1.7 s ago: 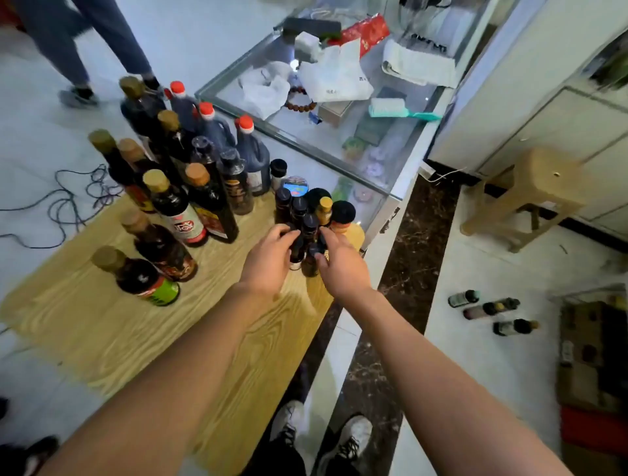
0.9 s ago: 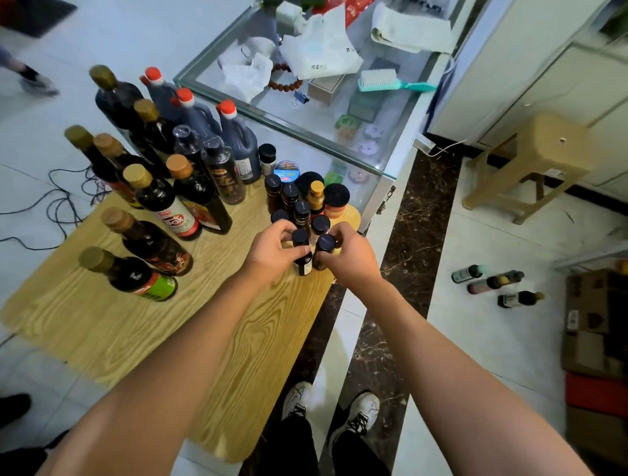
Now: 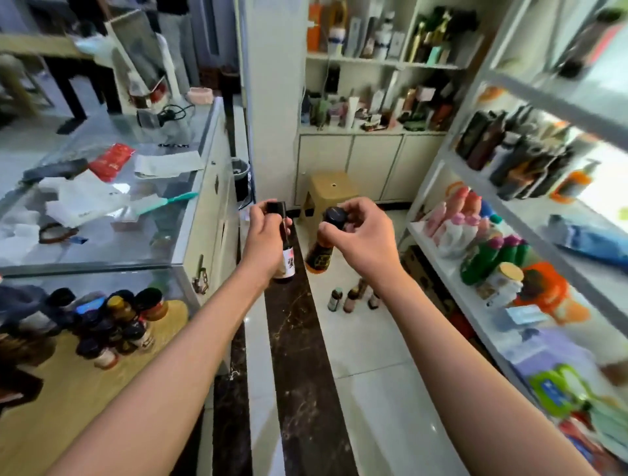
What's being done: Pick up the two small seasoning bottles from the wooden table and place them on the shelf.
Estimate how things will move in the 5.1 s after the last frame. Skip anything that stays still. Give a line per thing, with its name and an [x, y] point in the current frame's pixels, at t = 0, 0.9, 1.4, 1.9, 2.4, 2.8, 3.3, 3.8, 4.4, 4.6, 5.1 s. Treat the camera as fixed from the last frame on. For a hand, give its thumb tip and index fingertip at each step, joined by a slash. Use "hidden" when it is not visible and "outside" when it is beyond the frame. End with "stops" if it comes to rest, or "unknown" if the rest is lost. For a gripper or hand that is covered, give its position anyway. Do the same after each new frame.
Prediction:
small dark soy sauce bottle with white label: [283, 245] outside outside outside outside outside outside outside outside stops
amber oil bottle with black cap: [325, 242] outside outside outside outside outside outside outside outside stops
left hand: [274, 217]/[279, 202] outside outside outside outside outside outside outside outside outside outside
right hand: [322, 225]/[338, 215] outside outside outside outside outside outside outside outside outside outside

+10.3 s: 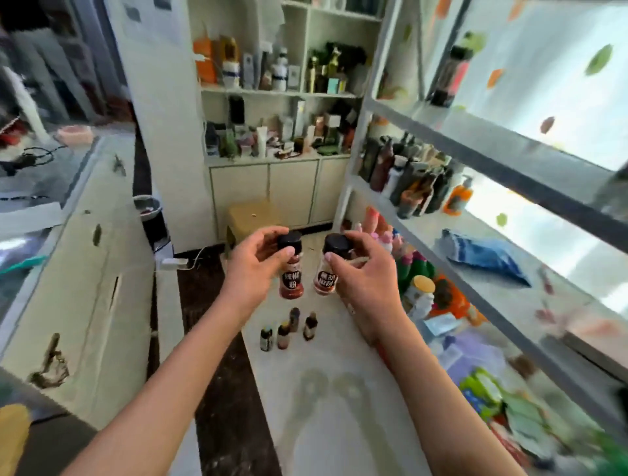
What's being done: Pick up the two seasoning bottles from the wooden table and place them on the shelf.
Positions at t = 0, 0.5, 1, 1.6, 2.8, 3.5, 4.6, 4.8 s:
red chili powder shaker: [290, 267] [520, 228] outside outside outside outside hidden hidden
black pepper shaker: [331, 264] [557, 239] outside outside outside hidden hidden hidden
left hand: [290, 253]/[289, 232] [528, 212]/[532, 192] outside outside outside [622, 156]/outside [427, 202]/[439, 160] [361, 236]/[372, 186]
right hand: [327, 255]/[339, 235] [564, 222]/[581, 210] outside outside outside outside [444, 198]/[446, 159] [383, 225]/[380, 182]

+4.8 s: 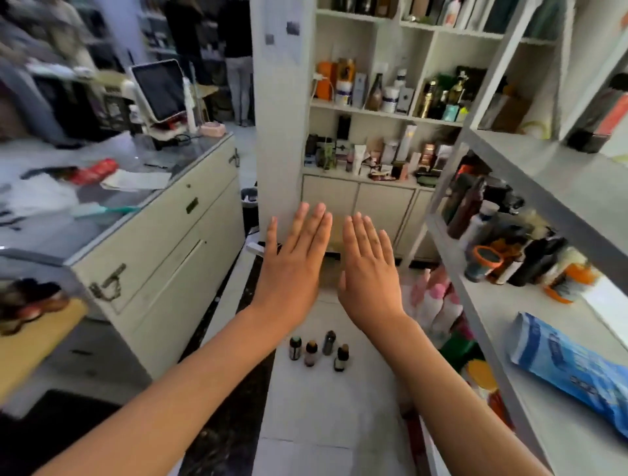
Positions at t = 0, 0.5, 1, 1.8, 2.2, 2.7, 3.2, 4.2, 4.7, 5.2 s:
amber oil bottle with black cap: hidden outside outside outside outside outside outside [511, 316] outside outside
yellow-capped bottle with red label: hidden [11, 298] [11, 298] [11, 298] [8, 296] outside [1, 231] [601, 360] outside outside
left hand: [309, 266]/[324, 211] outside outside outside outside outside outside [559, 316]/[537, 295] outside outside
right hand: [349, 264]/[352, 212] [57, 303]/[32, 247] outside [6, 296]/[7, 290] [5, 299]/[4, 294] outside outside/[9, 218] [597, 323]/outside outside outside

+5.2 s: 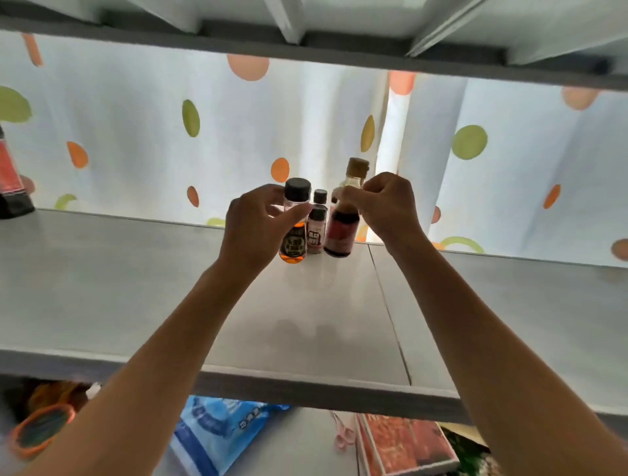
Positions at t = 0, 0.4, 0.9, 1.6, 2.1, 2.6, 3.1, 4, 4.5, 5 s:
yellow-capped bottle with red label: [345, 211] [342, 212] [335, 223] [335, 225] [337, 215] stops
left hand: [308, 204]/[298, 198] [298, 197]/[289, 195] [298, 216]/[285, 206] [299, 217]/[286, 209] [295, 217]/[277, 198] [248, 197]/[248, 190] [107, 335]/[77, 301] unknown
right hand: [335, 188]/[360, 198] [331, 194]/[352, 200] [326, 206]/[341, 218] [322, 226]/[343, 217] [315, 218]/[329, 211] [275, 214]/[287, 206] [137, 321]/[141, 271] unknown

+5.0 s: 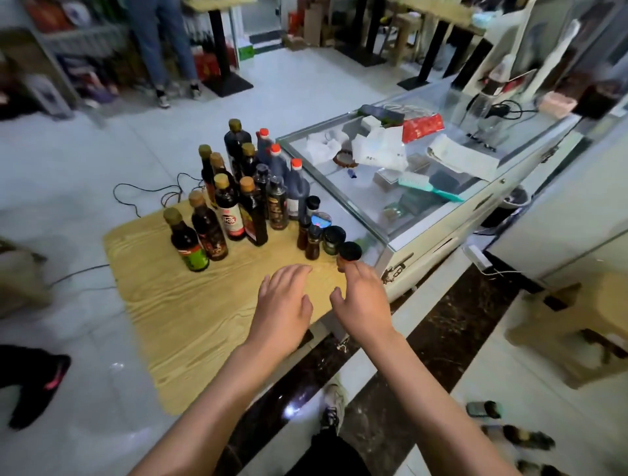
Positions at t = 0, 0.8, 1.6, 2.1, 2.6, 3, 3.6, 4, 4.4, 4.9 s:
amber oil bottle with black cap: [303, 233] [303, 233] [298, 228] [311, 210] [384, 212] [543, 301] hidden hidden hidden hidden
amber oil bottle with black cap: [313, 242] [313, 242] [311, 243] [332, 232] [411, 230] [612, 352] hidden hidden hidden hidden
left hand: [305, 294]/[310, 264] [297, 239]/[291, 232] [307, 234]/[296, 223] [317, 208]/[312, 198] [392, 193]/[400, 198] [578, 304]/[578, 281] unknown
right hand: [339, 290]/[340, 271] [319, 249]/[319, 241] [312, 247]/[313, 236] [329, 230]/[339, 226] [409, 223]/[418, 224] [613, 338]/outside unknown

